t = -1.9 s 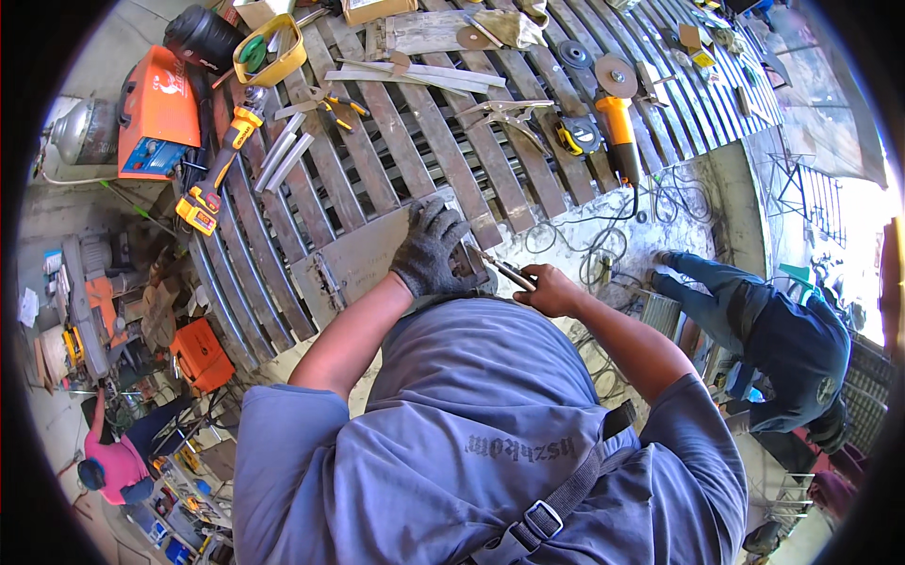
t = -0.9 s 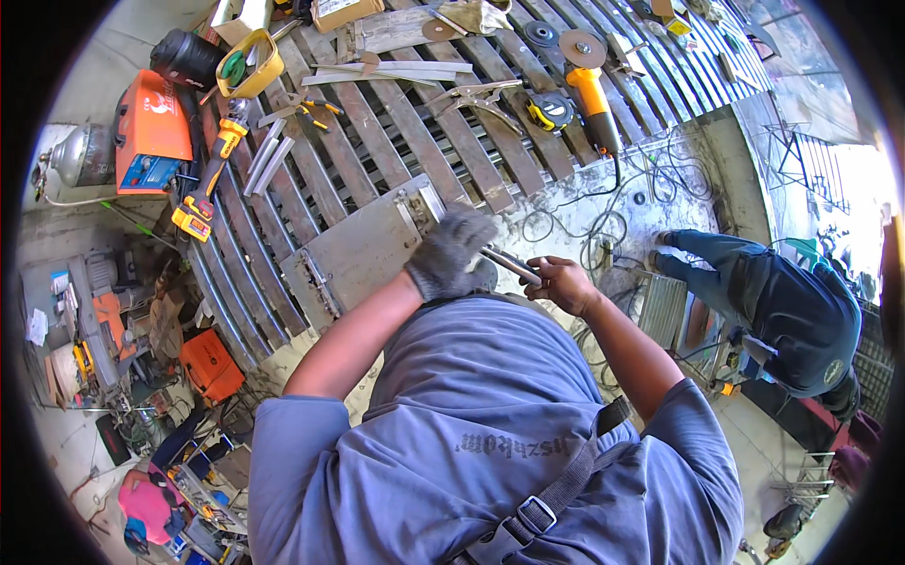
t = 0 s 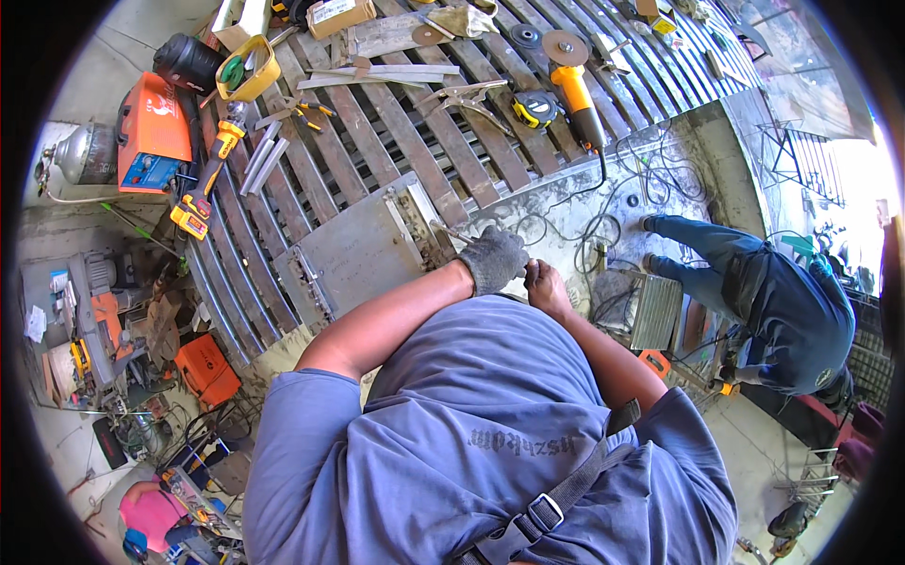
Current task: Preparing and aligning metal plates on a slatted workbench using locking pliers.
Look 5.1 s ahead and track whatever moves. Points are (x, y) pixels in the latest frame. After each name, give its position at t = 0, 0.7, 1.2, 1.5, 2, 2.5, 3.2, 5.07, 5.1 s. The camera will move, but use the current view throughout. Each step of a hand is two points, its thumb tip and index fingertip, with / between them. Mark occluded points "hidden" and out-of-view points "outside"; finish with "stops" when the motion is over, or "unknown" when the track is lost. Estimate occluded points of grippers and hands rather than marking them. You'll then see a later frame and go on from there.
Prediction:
steel locking pliers: (495, 256) (496, 259) (492, 254) (494, 253) (489, 250) (476, 243) (472, 243) (487, 249) (487, 249)
left hand: (519, 273)/(515, 266) (513, 269)/(507, 257) (507, 269)/(503, 264) (512, 267)/(506, 261) (350, 238)/(322, 214) (333, 264)/(296, 241) (435, 231)/(411, 185) (326, 299)/(334, 309) (326, 300)/(335, 308)
right hand: (530, 258)/(527, 273) (528, 259)/(530, 285) (519, 250)/(523, 280) (518, 253)/(526, 282) (498, 256)/(511, 261) (490, 251)/(511, 261) (494, 258)/(510, 253) (598, 334)/(600, 342) (594, 341)/(597, 348)

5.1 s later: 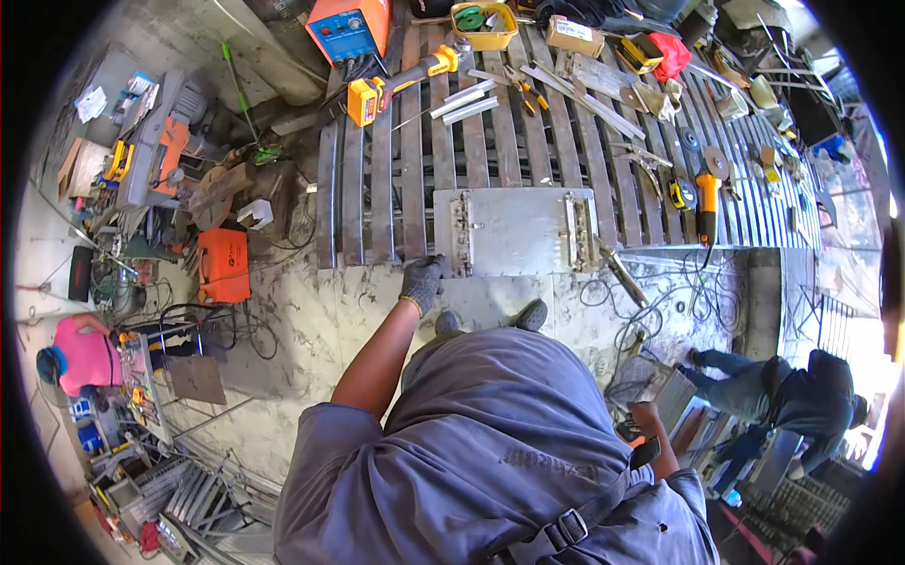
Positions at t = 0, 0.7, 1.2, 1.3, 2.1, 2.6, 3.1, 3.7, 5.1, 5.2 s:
steel locking pliers: (643, 158) (643, 158) (643, 158) (640, 160) (661, 195) (545, 348) (491, 416) (528, 407) (456, 305) (457, 304)
short flat metal strip: (471, 110) (471, 110) (471, 110) (477, 107) (473, 161) (441, 235) (454, 243) stops
left hand: (443, 252)/(446, 264) (445, 261)/(440, 277) (452, 135)/(451, 126) (460, 122)/(458, 112) (455, 181)/(472, 164) (436, 224)/(445, 221) (447, 230)/(453, 229) (428, 236)/(443, 226) (432, 255)/(448, 236) (432, 258)/(447, 237)
right hand: (627, 401)/(626, 408) (629, 364)/(639, 362) (656, 181)/(654, 165) (658, 177)/(654, 163) (662, 238)/(667, 226) (544, 387)/(522, 359) (479, 438)/(499, 418) (531, 425)/(509, 404) (446, 327)/(453, 317) (447, 323)/(453, 318)

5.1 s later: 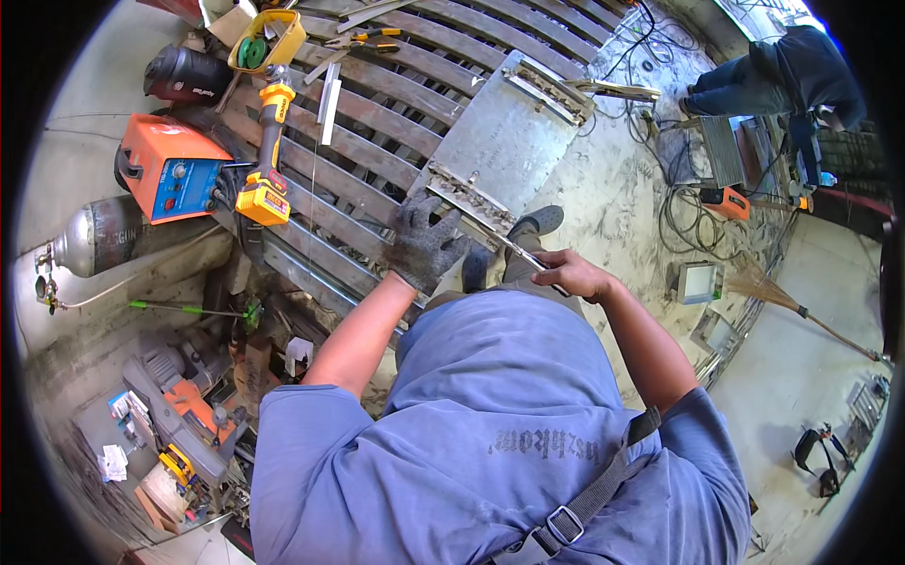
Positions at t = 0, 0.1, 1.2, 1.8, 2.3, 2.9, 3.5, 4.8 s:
steel locking pliers: (525, 256) (525, 255) (518, 250) (528, 244) (510, 277) (507, 279) (499, 281) (505, 268)
left hand: (462, 241)/(455, 214) (464, 243)/(456, 215) (464, 240)/(457, 215) (470, 234)/(464, 208) (501, 284)/(500, 277) (506, 253)/(514, 267) (498, 248)/(504, 259) (506, 235)/(512, 247)
right hand: (536, 279)/(528, 263) (533, 276)/(530, 265) (534, 267)/(550, 262) (557, 260)/(563, 258) (520, 299)/(539, 309) (532, 307)/(525, 325) (520, 306)/(509, 325) (537, 277)/(514, 306)

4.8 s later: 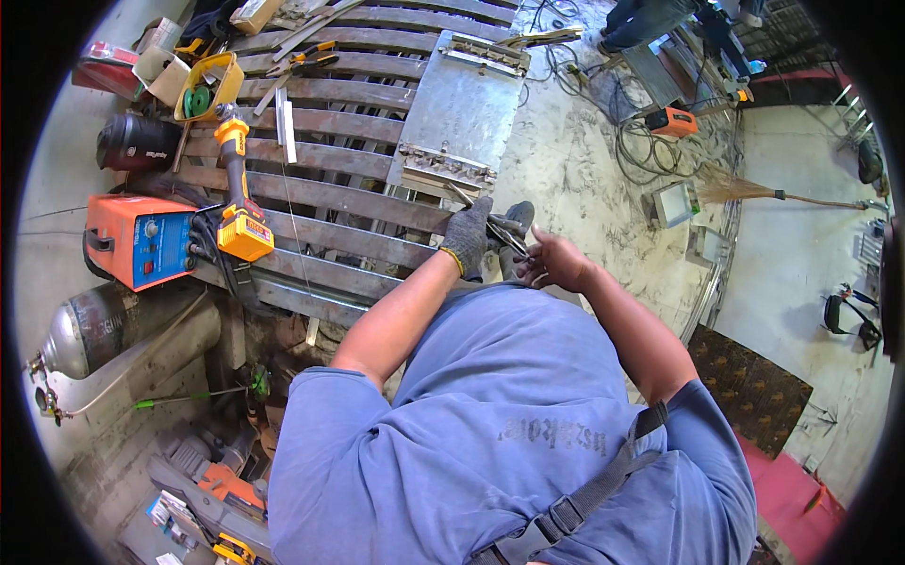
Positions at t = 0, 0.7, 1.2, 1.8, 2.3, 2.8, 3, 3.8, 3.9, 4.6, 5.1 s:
steel locking pliers: (498, 230) (493, 225) (488, 222) (499, 230) (498, 229) (488, 223) (485, 219) (479, 225) stops
left hand: (488, 199)/(498, 209) (476, 193)/(493, 216) (497, 215)/(501, 223) (505, 223)/(517, 231) (501, 222)/(512, 230) (499, 220)/(506, 230) (487, 226)/(477, 234) (430, 203)/(406, 184) stops
right hand: (532, 227)/(520, 263) (499, 244)/(506, 254) (501, 259)/(514, 260) (532, 254)/(521, 265) (520, 266)/(531, 270) (499, 251)/(503, 242) (490, 243)/(502, 249) (483, 252)/(500, 260) (483, 252)/(500, 261) (487, 258)/(506, 265) (486, 260)/(503, 267)

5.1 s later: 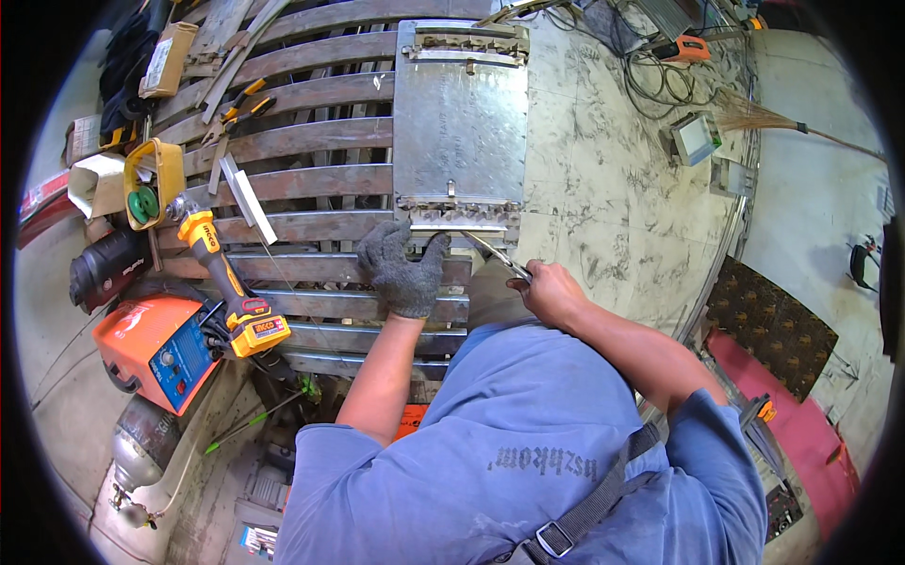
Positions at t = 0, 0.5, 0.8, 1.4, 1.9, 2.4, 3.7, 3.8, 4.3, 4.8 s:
steel locking pliers: (506, 261) (512, 267) (524, 277) stops
left hand: (441, 239)/(410, 228) (425, 241)/(402, 226) (405, 232)/(397, 222) (791, 489)/(801, 479) (724, 234)/(697, 216) (516, 74)/(417, 39) (508, 43)/(426, 33) (507, 43)/(426, 35) (378, 36)/(361, 36) (295, 29)/(293, 29)
right hand: (514, 283)/(532, 282) (528, 272)/(544, 245) (589, 252)/(595, 226) (676, 184)/(688, 186) (649, 107)/(653, 103) (618, 48)/(612, 39) (520, 2)/outside outside outside outside

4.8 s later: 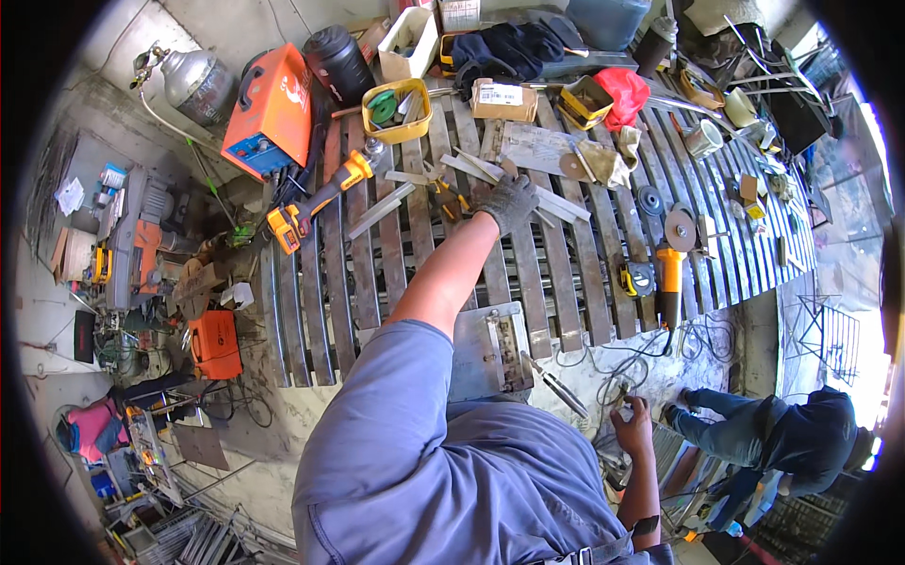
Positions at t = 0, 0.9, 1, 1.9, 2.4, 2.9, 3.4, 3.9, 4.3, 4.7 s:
thin metal rod: (526, 206) (477, 373) (475, 376) (454, 387) stops
left hand: (523, 206)/(525, 203) (495, 372)/(496, 363) (496, 373)/(496, 365) (485, 385)/(488, 376) (480, 382)/(485, 374) (468, 401)/(464, 393) (410, 376)/(408, 372) (408, 376)/(411, 374) (405, 376)/(409, 375) (429, 390)/(431, 403)
right hand: (613, 412)/(627, 398) (575, 407)/(580, 393) (574, 405)/(579, 392) (576, 403)/(580, 388) (575, 405)/(581, 390) (561, 404)/(565, 387) (503, 376)/(495, 386) (491, 371)/(493, 378) (491, 372)/(494, 376) (484, 392)/(491, 400)

